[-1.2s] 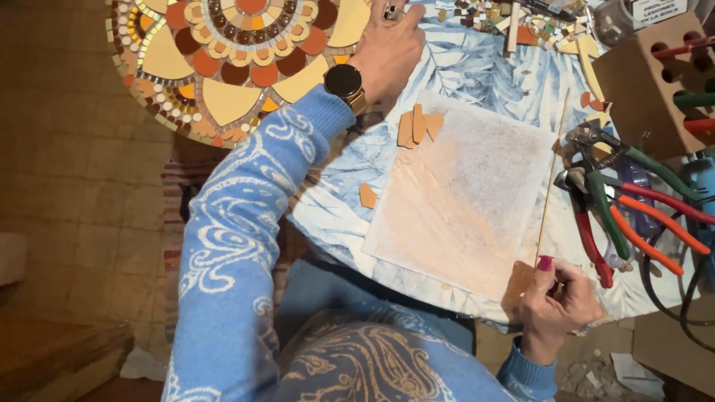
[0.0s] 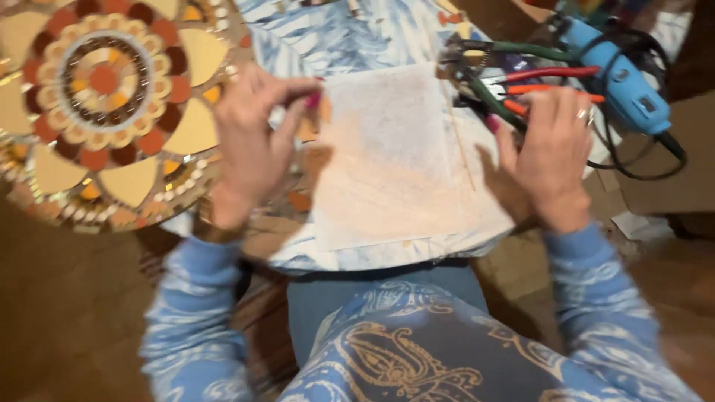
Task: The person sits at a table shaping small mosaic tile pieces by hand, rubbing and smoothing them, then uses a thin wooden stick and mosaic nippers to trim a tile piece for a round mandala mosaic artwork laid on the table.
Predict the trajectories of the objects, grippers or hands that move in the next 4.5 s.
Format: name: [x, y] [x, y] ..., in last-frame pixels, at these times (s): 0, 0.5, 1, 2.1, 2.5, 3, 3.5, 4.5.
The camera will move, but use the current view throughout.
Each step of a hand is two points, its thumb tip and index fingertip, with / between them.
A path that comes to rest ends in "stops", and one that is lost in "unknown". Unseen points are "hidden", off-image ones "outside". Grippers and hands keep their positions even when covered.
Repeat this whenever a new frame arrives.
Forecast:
green-handled mosaic nippers: [487, 69] [521, 43] [444, 125] [374, 174] [379, 177] stops
pointed tan tile piece: hidden [308, 183] [319, 193] [306, 215] [311, 218] [310, 216] [311, 217] [310, 207]
left hand: [311, 98]/[316, 90] [282, 182]/[283, 167] [301, 203]/[288, 189] [296, 221]/[282, 210] [301, 221]/[286, 211] [299, 222]/[285, 212] [299, 222]/[285, 211] [292, 213]/[314, 185]
right hand: [499, 123]/[526, 107] [549, 104]/[549, 107] [484, 165]/[489, 186] [408, 176]/[394, 151] [408, 183]/[393, 154] [423, 180]/[394, 154] [418, 182]/[395, 159] [410, 182]/[404, 160]

